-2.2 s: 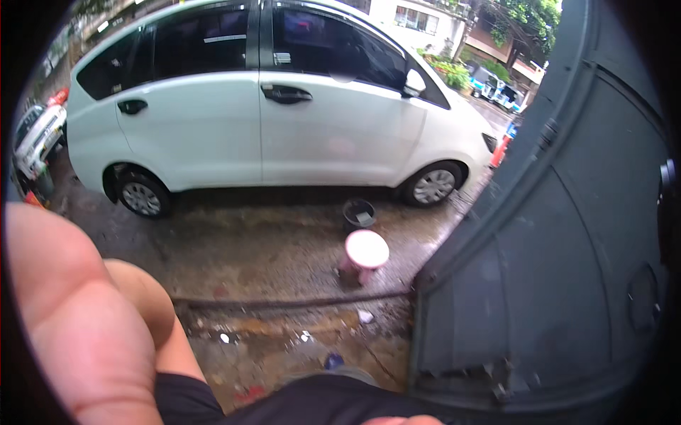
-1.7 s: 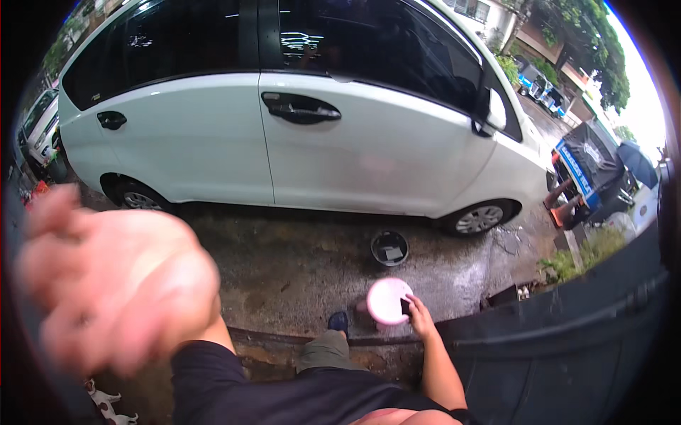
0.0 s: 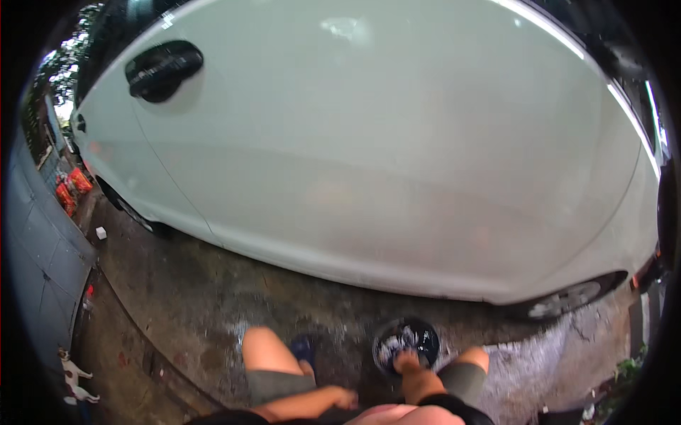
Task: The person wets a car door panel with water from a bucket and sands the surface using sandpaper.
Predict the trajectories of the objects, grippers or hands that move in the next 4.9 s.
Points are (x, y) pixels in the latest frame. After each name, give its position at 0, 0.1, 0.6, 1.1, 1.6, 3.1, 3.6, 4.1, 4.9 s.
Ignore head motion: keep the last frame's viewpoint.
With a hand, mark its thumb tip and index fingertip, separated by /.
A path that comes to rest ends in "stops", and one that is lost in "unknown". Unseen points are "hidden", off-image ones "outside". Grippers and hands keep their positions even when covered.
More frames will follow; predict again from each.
black sandpaper with yellow backing pad: hidden hidden (577, 149) (469, 34) (354, 6) (389, 298) (396, 331) (406, 345) (438, 275)
left hand: (360, 392)/(363, 390) (352, 407)/(359, 404) (367, 406)/(373, 405) (356, 332)/(359, 319) (160, 44)/(155, 44) (392, 284)/(394, 268) (400, 314)/(398, 312) (345, 290)/(344, 269) (173, 57)/(167, 64)

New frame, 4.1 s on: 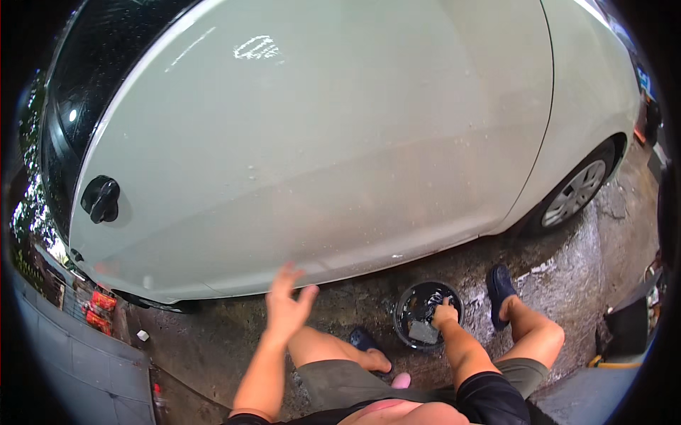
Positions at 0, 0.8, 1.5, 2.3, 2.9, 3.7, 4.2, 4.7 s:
black sandpaper with yellow backing pad: (439, 305) (395, 232) (245, 31) outside outside outside hidden hidden
left hand: (317, 285)/(307, 267) (107, 181)/(107, 186) (106, 182)/(108, 185) (165, 134)/(133, 109) (124, 112)/(108, 98) (131, 78)/(120, 78) (174, 30)/(160, 28) (170, 30)/(159, 30)
right hand: (442, 314)/(442, 307) (253, 47)/outside (273, 0)/outside (279, 11)/outside (270, 14)/outside outside outside outside

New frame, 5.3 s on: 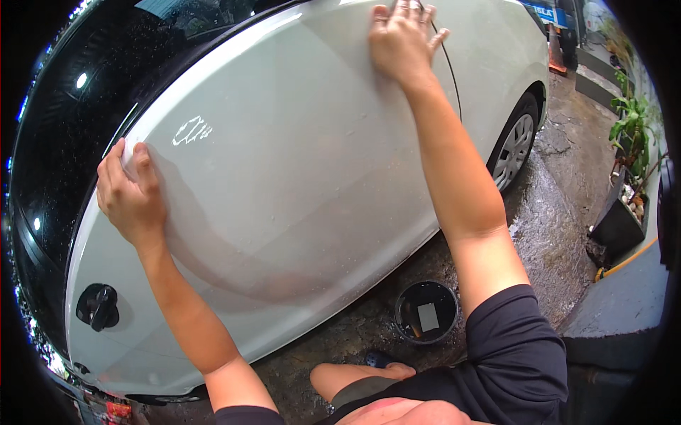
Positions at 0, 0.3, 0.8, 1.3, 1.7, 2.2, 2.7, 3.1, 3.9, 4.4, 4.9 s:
black sandpaper with yellow backing pad: hidden hidden (349, 38) (297, 59) (299, 55) (161, 162) (126, 226) (349, 84) (273, 77) (239, 104) (115, 256)
left hand: (137, 149)/(120, 145) (135, 150)/(118, 146) (157, 155)/(124, 140) (197, 215)/(140, 176) (101, 290)/(88, 294) (99, 297)/(95, 301) (96, 296)/(97, 297) (90, 296)/(94, 298) (91, 296)/(95, 298) (95, 304)/(96, 301) (96, 300)/(96, 294)
right hand: (350, 20)/outside (353, 24)/(383, 0) (313, 52)/(340, 11) (283, 73)/(308, 25) (266, 91)/(282, 39) (177, 207)/(151, 162) (150, 266)/(119, 232) (323, 118)/(325, 68) (250, 128)/(252, 72) (244, 147)/(225, 100) (145, 284)/(112, 261)

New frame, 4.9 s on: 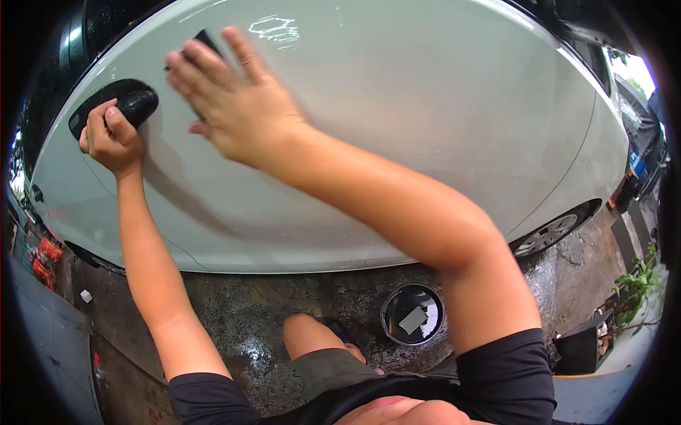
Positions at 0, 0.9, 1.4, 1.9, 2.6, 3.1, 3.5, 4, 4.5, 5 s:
black sandpaper with yellow backing pad: (199, 60) (421, 22) (210, 65) hidden hidden hidden (396, 49) (443, 241) (418, 307) (408, 313)
left hand: (112, 108)/(117, 101) (103, 116)/(107, 110) (111, 103)/(117, 97) (107, 104)/(114, 98) (107, 102)/(114, 100) (104, 106)/(109, 104) (107, 101)/(113, 98) (279, 61)/(209, 18) (533, 119)/(532, 54) (264, 105)/(185, 89)
right hand: (207, 119)/(189, 61) (394, 52)/outside (191, 115)/(184, 56) (497, 80)/(523, 54) (529, 77)/(557, 64) (423, 62)/(449, 13) (282, 60)/(311, 0) (446, 261)/(441, 225) (430, 296)/(425, 286) (421, 298)/(413, 292)

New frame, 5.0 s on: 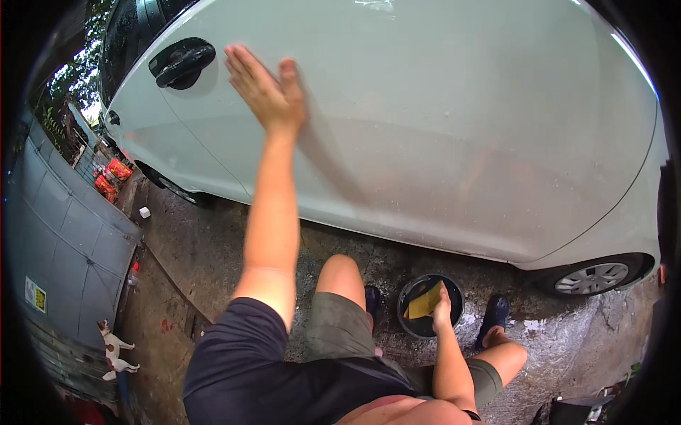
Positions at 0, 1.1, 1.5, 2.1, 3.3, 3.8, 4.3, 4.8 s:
black sandpaper with yellow backing pad: (425, 301) (414, 315) (427, 295) (594, 151) hidden (529, 221) (437, 295) (428, 312)
left hand: (293, 61)/(237, 48) (410, 304)/(410, 305) (424, 287)/(416, 294) (512, 22)/outside (373, 378)/(372, 382) (438, 376)/(443, 373) (437, 352)/(417, 349) (399, 329)/(386, 317)
right hand: (441, 290)/(437, 282) (408, 323)/(416, 314) (439, 298)/(448, 291) (575, 172)/(599, 141) (578, 186)/(600, 186) (533, 249)/(540, 247) (445, 312)/(444, 308) (429, 318)/(428, 307)

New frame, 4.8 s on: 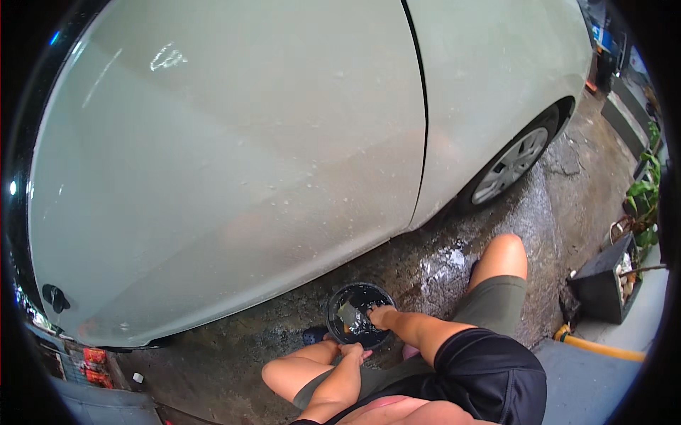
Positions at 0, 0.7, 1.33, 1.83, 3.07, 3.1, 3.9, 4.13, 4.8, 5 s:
black sandpaper with yellow backing pad: (367, 314) (353, 107) (378, 144) (334, 52) (381, 108) (373, 89) outside outside outside outside
left hand: (357, 345)/(340, 341) (367, 305)/(353, 302) (69, 83)/(59, 75) (64, 89)/(55, 83) unknown
right hand: (371, 320)/(365, 311) (359, 161)/(349, 101) (368, 181)/(361, 134) (325, 115)/(315, 39) (351, 144)/(340, 77) (348, 132)/(336, 62) (295, 19)/outside (302, 33)/outside (296, 18)/outside (295, 13)/outside

